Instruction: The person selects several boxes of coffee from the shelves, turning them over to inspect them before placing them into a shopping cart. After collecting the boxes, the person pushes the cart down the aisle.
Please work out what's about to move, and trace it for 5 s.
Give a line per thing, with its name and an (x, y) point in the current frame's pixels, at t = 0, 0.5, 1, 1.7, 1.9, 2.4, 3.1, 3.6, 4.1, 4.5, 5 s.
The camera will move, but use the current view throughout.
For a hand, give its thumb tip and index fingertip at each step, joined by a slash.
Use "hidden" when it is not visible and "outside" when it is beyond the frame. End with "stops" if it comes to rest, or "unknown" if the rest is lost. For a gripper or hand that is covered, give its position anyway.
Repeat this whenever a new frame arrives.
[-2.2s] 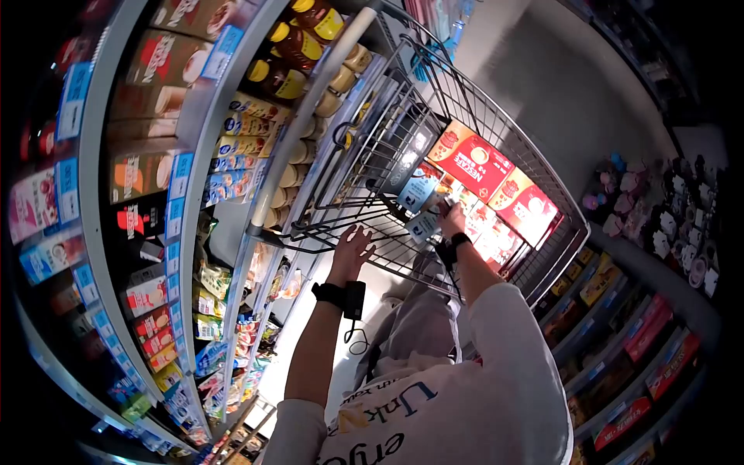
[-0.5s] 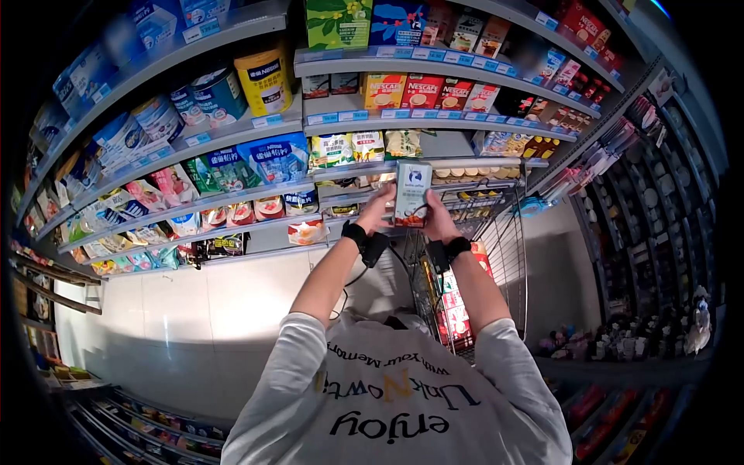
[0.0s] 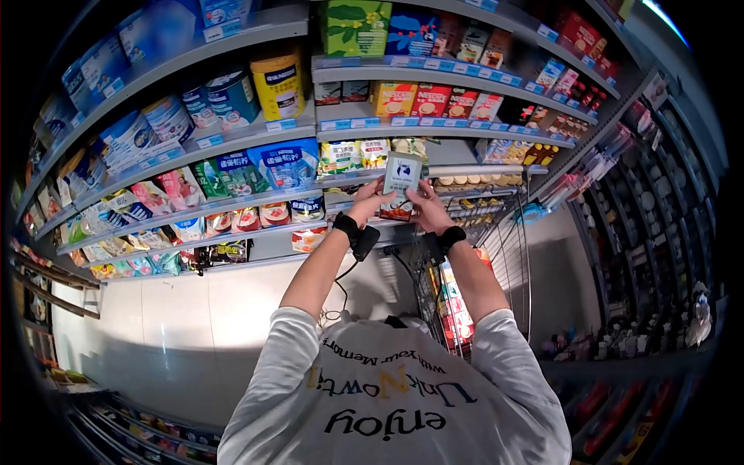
gray-green Luckin coffee box: (400, 186) (344, 104) (333, 102) (344, 100) (338, 101) (329, 99) stops
light blue Luckin coffee box: (448, 272) (448, 272) (448, 272) (448, 272) (448, 272) (448, 272) (448, 272) (396, 282) (406, 288) (461, 273) (469, 216)
left hand: (395, 188)/(389, 173) (332, 115)/(322, 92) (329, 112)/(314, 100) (342, 112)/(324, 90) (341, 108)/(321, 92) (357, 161)/(362, 158) (456, 246)/(454, 241) (450, 232)/(442, 225) (460, 231)/(459, 230) (452, 232)/(451, 232) (472, 189)/(475, 197)
right hand: (412, 185)/(410, 179) (355, 108)/(355, 84) (335, 104)/(342, 99) (348, 95)/(353, 92) (345, 94)/(351, 92) (389, 161)/(386, 154) (476, 272)/(475, 271) (465, 246)/(465, 249) (459, 262)/(468, 269) (483, 258)/(474, 261) (493, 207)/(488, 202)

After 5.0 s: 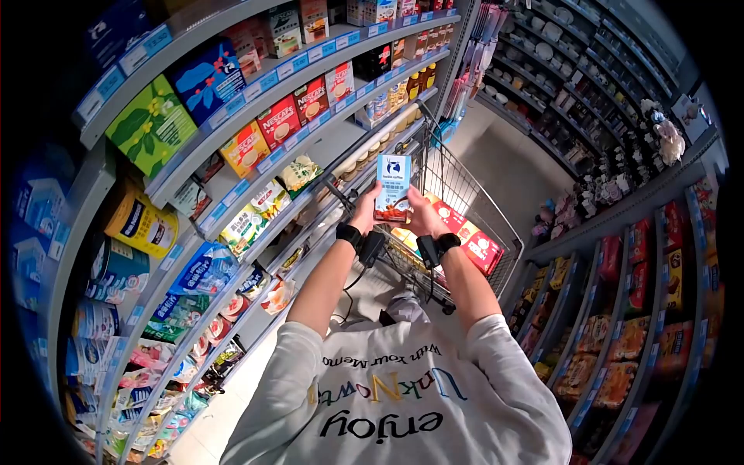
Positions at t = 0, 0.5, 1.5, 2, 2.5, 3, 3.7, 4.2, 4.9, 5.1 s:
light blue Luckin coffee box: (393, 187) (390, 181) (201, 189) (214, 176) stops
left hand: (377, 180)/(386, 182) (371, 181)/(373, 175) (211, 207)/(189, 190) (214, 191)/(207, 186) (219, 195)/(207, 183) (258, 296)/(257, 293) (338, 263)/(335, 261) (413, 208)/(413, 206) (430, 229)/(429, 231) (429, 229)/(429, 229)
right hand: (411, 187)/(402, 181) (409, 178)/(400, 172) (213, 201)/(202, 167) (228, 181)/(227, 163) (236, 190)/(231, 185) (301, 234)/(297, 230) (384, 214)/(382, 213) (440, 244)/(438, 246) (451, 254)/(465, 264) (460, 244)/(461, 256)

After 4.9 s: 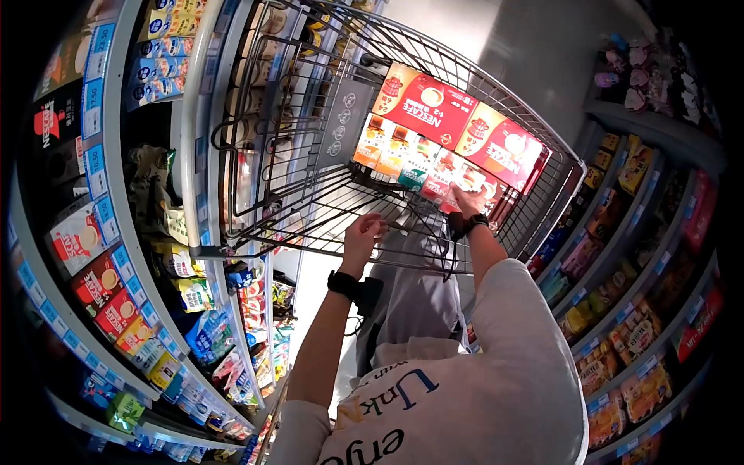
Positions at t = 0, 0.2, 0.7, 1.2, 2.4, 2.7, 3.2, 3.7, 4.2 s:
coral Nescafe coffee box: (467, 191) (470, 192) (331, 243) (216, 366) (138, 402) (90, 417) (72, 371) (72, 360) (72, 360)
left hand: (377, 220)/(380, 213) (374, 223)/(378, 215) (329, 277)/(309, 247) (206, 366)/(197, 344) (153, 419)/(138, 393) (113, 426)/(100, 428) (94, 402)/(88, 394) (148, 353)/(144, 346) (292, 264)/(292, 250)
right hand: (451, 184)/(481, 185) (459, 180)/(468, 186) (354, 232)/(351, 216) (224, 358)/(227, 336) (148, 407)/(140, 387) (104, 419)/(83, 411) (77, 364)/(58, 354) (94, 374)/(80, 378) (425, 204)/(424, 197)

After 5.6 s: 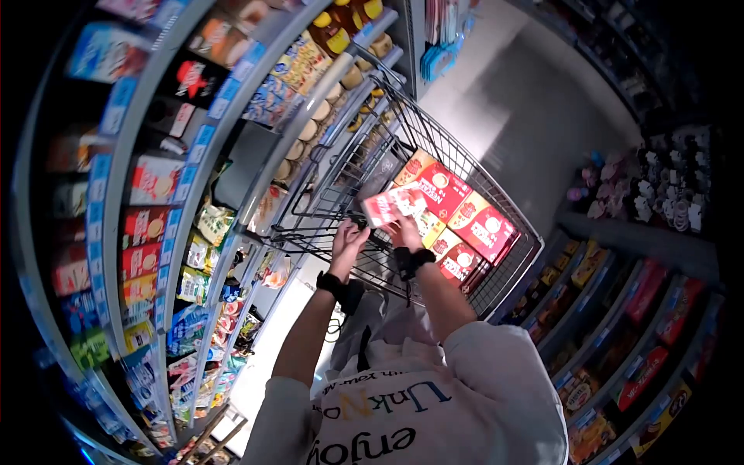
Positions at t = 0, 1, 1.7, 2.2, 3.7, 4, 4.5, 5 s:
pink Nescafe coffee box: (392, 206) (154, 234) (119, 240) (55, 247) (66, 246) stops
green and white Nescafe coffee box: (417, 231) (417, 231) (417, 231) (417, 231) (417, 231) (417, 231) (413, 234) (379, 216)
left hand: (365, 228)/(351, 217) (127, 267)/(142, 238) (129, 271)/(114, 246) (74, 268)/(55, 267) (329, 255)/(328, 244) (349, 243)/(348, 236) (351, 237)/(352, 235) (350, 233)/(339, 228)
right hand: (394, 205)/(392, 203) (184, 248)/(176, 225) (143, 258)/(128, 224) (68, 263)/(43, 249) (413, 217)/(410, 216) (423, 242)/(428, 240) (420, 220)/(421, 228) (387, 215)/(380, 218)

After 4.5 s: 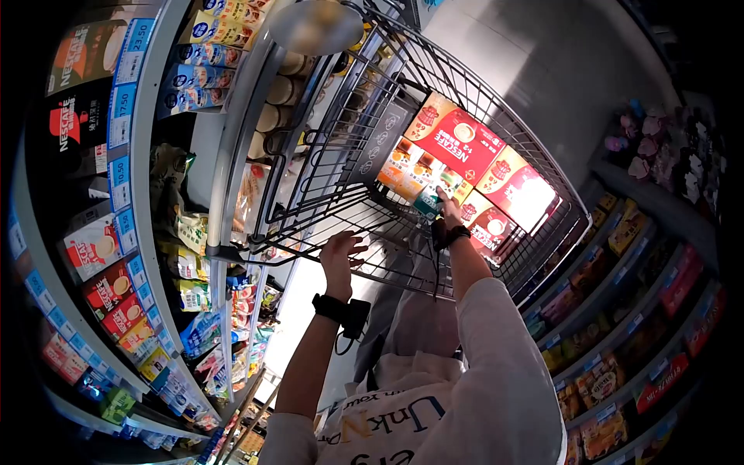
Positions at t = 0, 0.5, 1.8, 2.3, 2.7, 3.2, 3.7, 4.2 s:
green and white Nescafe coffee box: (432, 198) (386, 199) (119, 312) (66, 351) hidden (37, 327) stops
left hand: (351, 237)/(353, 230) (348, 237)/(334, 222) (117, 359)/(117, 319) (87, 376)/(65, 348) unknown
right hand: (441, 187)/(442, 193) (397, 200)/(388, 203) (153, 343)/(136, 288) (85, 384)/(60, 352) unknown

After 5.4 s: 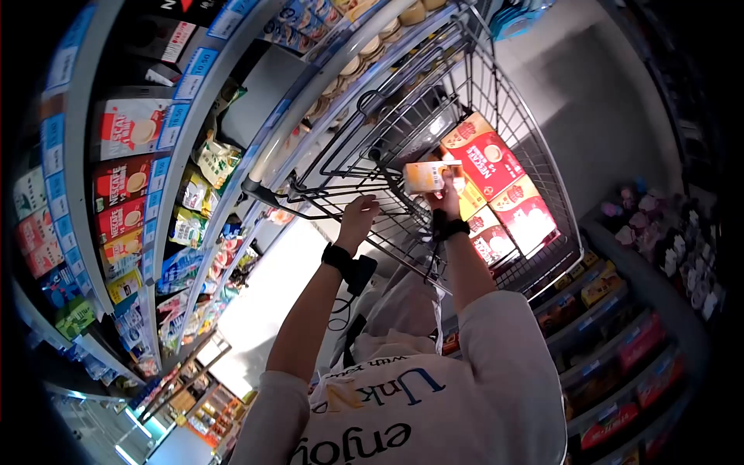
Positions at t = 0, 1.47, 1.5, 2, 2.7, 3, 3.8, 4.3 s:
orange and white Nescafe coffee box: (432, 177) (257, 332) (256, 333) (242, 326) hidden hidden hidden hidden
left hand: (377, 204)/(376, 197) (241, 345)/(254, 317) (239, 346)/(252, 318) (232, 343)/(242, 320) unknown
right hand: (450, 169)/(439, 168) (285, 348)/(278, 331) (283, 349)/(276, 332) (270, 348)/(262, 324) unknown

